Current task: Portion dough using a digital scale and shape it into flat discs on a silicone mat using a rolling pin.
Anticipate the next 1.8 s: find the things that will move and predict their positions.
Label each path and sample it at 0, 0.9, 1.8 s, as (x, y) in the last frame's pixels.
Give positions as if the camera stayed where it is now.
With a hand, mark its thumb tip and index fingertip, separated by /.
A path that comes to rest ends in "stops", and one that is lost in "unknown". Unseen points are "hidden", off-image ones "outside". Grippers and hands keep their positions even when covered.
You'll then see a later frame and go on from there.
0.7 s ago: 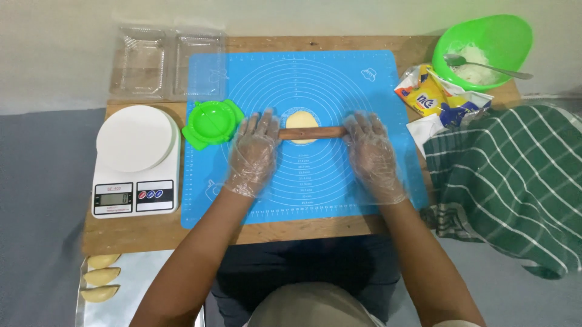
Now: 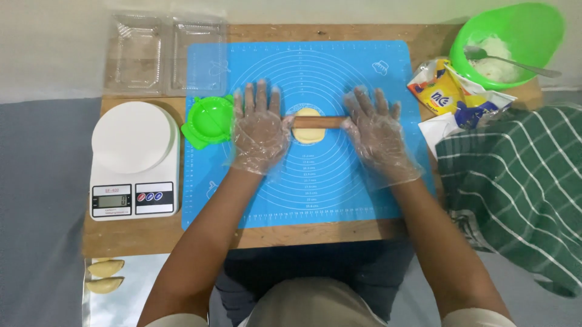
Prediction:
wooden rolling pin: (318, 123) (310, 125) (318, 151)
left hand: (292, 116)/(275, 90) (291, 130)/(283, 112) (289, 159)/(281, 143)
right hand: (345, 122)/(348, 98) (335, 107)/(339, 78) (351, 157)/(357, 139)

